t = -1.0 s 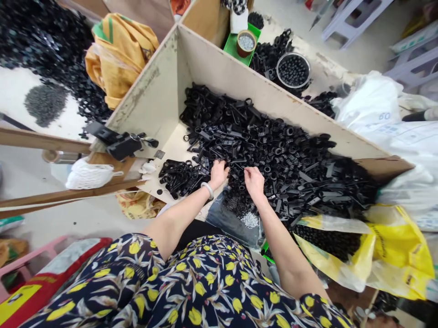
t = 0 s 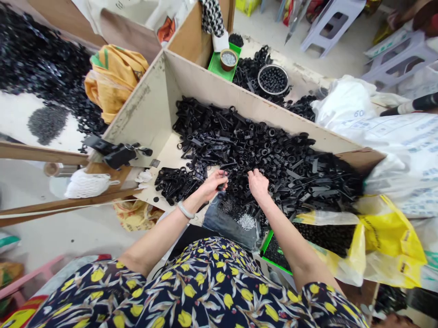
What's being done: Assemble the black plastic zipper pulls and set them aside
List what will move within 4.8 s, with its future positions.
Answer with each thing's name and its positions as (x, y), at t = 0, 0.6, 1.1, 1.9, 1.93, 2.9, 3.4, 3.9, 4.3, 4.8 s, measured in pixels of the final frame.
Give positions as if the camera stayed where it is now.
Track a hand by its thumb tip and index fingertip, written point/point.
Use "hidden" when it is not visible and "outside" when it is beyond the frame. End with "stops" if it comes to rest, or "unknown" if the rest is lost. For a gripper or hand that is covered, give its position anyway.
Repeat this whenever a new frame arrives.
black plastic zipper pull: (222, 186) hidden hidden (221, 211) (219, 210) (239, 208) (234, 219) (236, 234) (203, 210) hidden
left hand: (228, 179)/(225, 175) (218, 176)/(221, 172) (220, 173)/(222, 171) (227, 200)/(233, 207) (224, 198)/(231, 205) (241, 203)/(245, 207) (241, 223)/(246, 216) (238, 240)/(247, 234) (204, 214)/(209, 209) (215, 180)/(218, 174)
right hand: (250, 177)/(250, 176) (229, 180)/(230, 182) (271, 210)/(271, 206) (238, 182)/(241, 182) (239, 182)/(241, 182) (249, 209)/(244, 203) (247, 220)/(240, 216) (247, 236)/(242, 229) (224, 219)/(221, 212) (239, 175)/(237, 174)

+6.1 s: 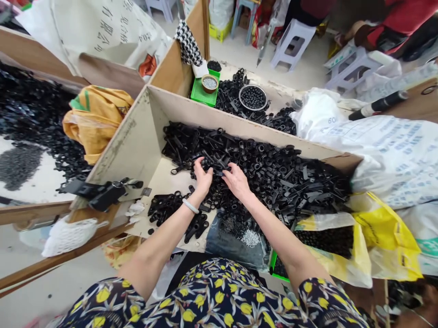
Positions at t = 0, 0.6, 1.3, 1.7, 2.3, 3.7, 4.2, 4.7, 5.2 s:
black plastic zipper pull: hidden hidden (240, 197) (233, 207) (234, 207) (191, 213) hidden hidden hidden
left hand: (210, 170)/(206, 159) (236, 171)/(245, 154) (249, 185)/(248, 182) (241, 198)/(240, 194) (240, 201)/(242, 203) (194, 218)/(198, 211) (200, 197)/(199, 197) (215, 197)/(215, 196) (210, 197)/(211, 200)
right hand: (224, 177)/(222, 173) (245, 189)/(244, 187) (247, 195)/(243, 197) (258, 177)/(257, 174) (242, 207)/(238, 199) (241, 215)/(236, 205) (251, 187)/(248, 185) (251, 200)/(248, 198) (248, 196)/(249, 196)

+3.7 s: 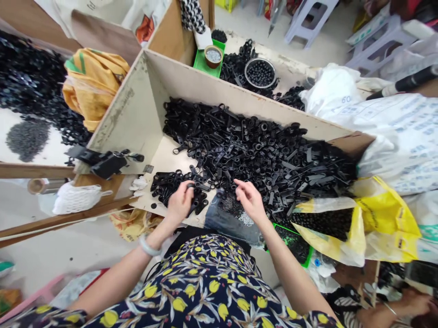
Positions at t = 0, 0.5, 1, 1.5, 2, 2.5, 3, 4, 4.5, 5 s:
black plastic zipper pull: hidden hidden hidden hidden (219, 177) (231, 193) (234, 204) (229, 200) (226, 206) (228, 204)
left hand: (193, 190)/(197, 185) (200, 175)/(199, 175) (216, 175)/(216, 175) (210, 176)/(211, 179) (225, 164)/(226, 169) (240, 181)/(239, 189) (243, 210)/(246, 203) (236, 204)/(238, 204) (231, 211)/(234, 203) (233, 210)/(236, 203)
right hand: (239, 189)/(235, 181) (252, 166)/(249, 165) (251, 179)/(248, 178) (248, 176)/(250, 177) (246, 174)/(246, 174) (245, 190)/(238, 184) (245, 208)/(242, 198) (239, 204)/(237, 195) (234, 210)/(232, 203) (236, 208)/(233, 204)

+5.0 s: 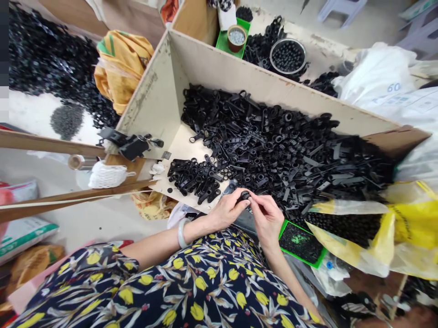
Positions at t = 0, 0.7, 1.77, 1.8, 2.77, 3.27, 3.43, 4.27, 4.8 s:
black plastic zipper pull: hidden hidden hidden hidden (237, 166) (254, 185) (249, 197) (248, 192) (247, 196)
left hand: (248, 202)/(251, 195) (229, 191)/(232, 189) unknown
right hand: (252, 201)/(249, 196) (245, 199)/(241, 191) (248, 169)/(250, 172) (248, 169)/(249, 172) (262, 175)/(260, 171) (260, 192)/(259, 184) (259, 197)/(261, 183) (259, 194)/(255, 188) (257, 199)/(249, 196)

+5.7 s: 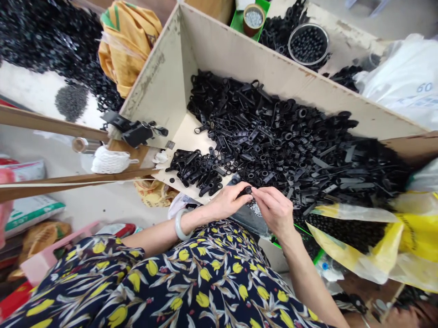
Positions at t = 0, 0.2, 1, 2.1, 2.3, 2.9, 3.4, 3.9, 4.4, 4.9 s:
black plastic zipper pull: (246, 190) (246, 192) (196, 172) hidden hidden hidden hidden hidden hidden hidden
left hand: (251, 197)/(254, 192) (251, 198)/(255, 192) (202, 173)/(201, 170) (198, 174)/(195, 164) (207, 176)/(205, 168) (227, 184)/(225, 177) unknown
right hand: (256, 197)/(249, 192) (257, 198)/(249, 192) (263, 158)/(262, 157) (275, 259)/(272, 255) (287, 274)/(287, 269) unknown

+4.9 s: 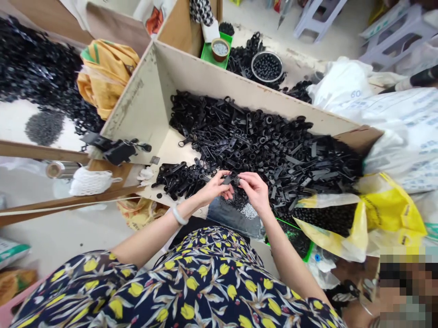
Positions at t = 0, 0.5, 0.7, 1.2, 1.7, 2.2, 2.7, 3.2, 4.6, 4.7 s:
black plastic zipper pull: (230, 179) (231, 192) (230, 195) (228, 201) (222, 196) hidden hidden hidden hidden hidden
black plastic zipper pull: hidden hidden hidden hidden hidden hidden hidden (239, 181) (226, 195) (224, 194)
left hand: (233, 187)/(232, 176) (235, 199)/(238, 194) (236, 202)/(237, 197) (232, 208)/(240, 198) (224, 200)/(230, 195) (194, 183)/(192, 172) (236, 165)/(239, 164) (241, 176)/(246, 174) (229, 198)/(234, 198) (227, 196)/(231, 196)
right hand: (243, 179)/(240, 176) (244, 193)/(240, 188) (242, 197)/(236, 193) (238, 204)/(236, 192) (226, 198)/(224, 193) (244, 171)/(242, 169) (244, 162)/(245, 159) (247, 181)/(249, 172) (230, 202)/(227, 187) (227, 199)/(224, 186)

